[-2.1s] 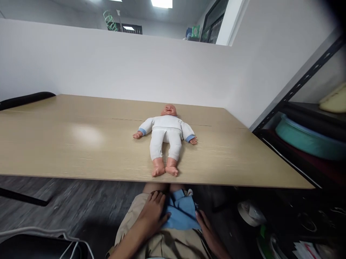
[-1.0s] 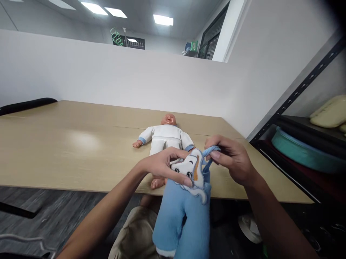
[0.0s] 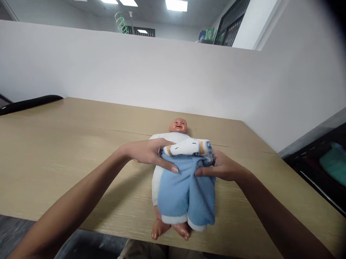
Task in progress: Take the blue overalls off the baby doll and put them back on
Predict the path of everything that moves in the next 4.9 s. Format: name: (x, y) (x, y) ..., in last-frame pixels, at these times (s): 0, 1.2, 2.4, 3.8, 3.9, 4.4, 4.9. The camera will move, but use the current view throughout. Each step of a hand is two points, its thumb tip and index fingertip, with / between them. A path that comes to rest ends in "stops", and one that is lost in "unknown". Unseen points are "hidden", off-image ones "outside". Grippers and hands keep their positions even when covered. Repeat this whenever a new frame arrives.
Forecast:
blue fleece overalls: (188, 183) (186, 202) (177, 200) (182, 187) (184, 186) (188, 184) (190, 182)
left hand: (179, 173)/(184, 163) (172, 195)/(171, 193) (163, 192)/(163, 180) (162, 178)/(163, 156) (164, 176)/(164, 154) (185, 168)/(187, 165) (192, 170)/(192, 172)

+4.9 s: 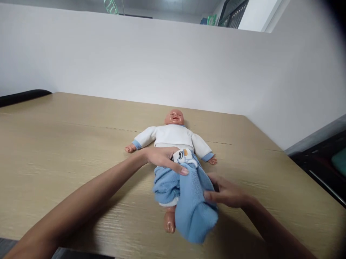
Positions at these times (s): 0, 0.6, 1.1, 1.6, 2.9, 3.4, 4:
blue fleece overalls: (187, 191) (189, 193) (189, 189) (187, 183) (185, 208) (183, 204) (180, 200)
baby doll in white top: (173, 147) (173, 147) (173, 147) (173, 147) (173, 151) (171, 151) (170, 158)
left hand: (189, 177)/(189, 178) (190, 178)/(190, 182) (185, 187)/(185, 190) (175, 203)/(182, 189) (179, 206)/(188, 184) (177, 204)/(186, 179) (172, 205)/(186, 180)
right hand: (204, 195)/(193, 188) (210, 211)/(192, 193) (212, 194)/(193, 192) (199, 198)/(191, 174) unknown

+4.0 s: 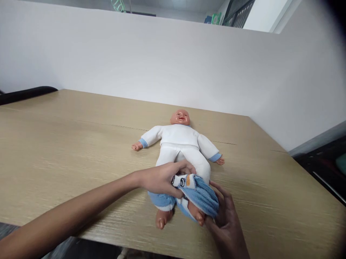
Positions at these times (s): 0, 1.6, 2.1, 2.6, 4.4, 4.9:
blue fleece overalls: (189, 196) (178, 177) (179, 170) stops
baby doll in white top: (180, 150) (180, 150) (180, 150) (180, 150) (180, 156) (179, 158)
left hand: (183, 200)/(196, 178) (162, 149)/(161, 152) (166, 142)/(164, 146) (158, 151)/(161, 148) (161, 138)/(166, 136) (160, 136)/(160, 141)
right hand: (201, 208)/(210, 185) (200, 157)/(199, 160) (196, 148)/(196, 152) (201, 164)/(197, 153) unknown

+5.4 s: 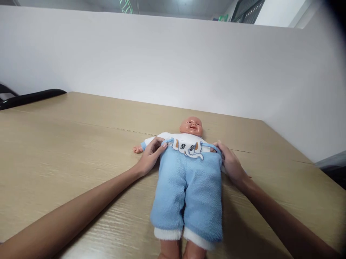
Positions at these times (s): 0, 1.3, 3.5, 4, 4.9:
left hand: (168, 144)/(167, 146) (161, 152)/(162, 148) unknown

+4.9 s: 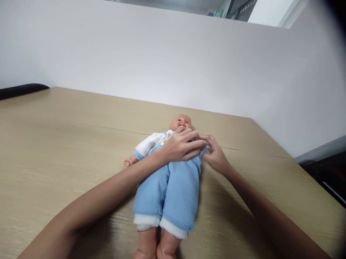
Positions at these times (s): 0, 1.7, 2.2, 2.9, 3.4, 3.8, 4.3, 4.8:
left hand: (202, 148)/(205, 145) (187, 137)/(190, 135) (189, 137)/(186, 133) (153, 149)/(151, 154) unknown
right hand: (198, 149)/(198, 138) (197, 142)/(193, 142) (221, 162)/(221, 154) (192, 158)/(195, 163) (193, 158)/(196, 160) (195, 157)/(197, 160) (198, 159)/(202, 157) (216, 165)/(221, 154)

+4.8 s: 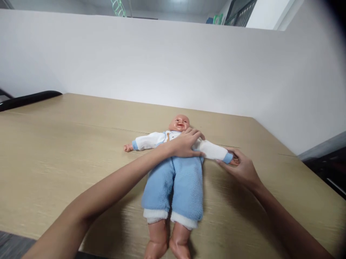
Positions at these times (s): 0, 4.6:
blue fleece overalls: (175, 180) (156, 163)
baby doll in white top: (176, 162) (160, 151)
left hand: (204, 156)/(205, 142) (167, 110)/(169, 112)
right hand: (216, 161)/(221, 151) (199, 175)/(211, 180)

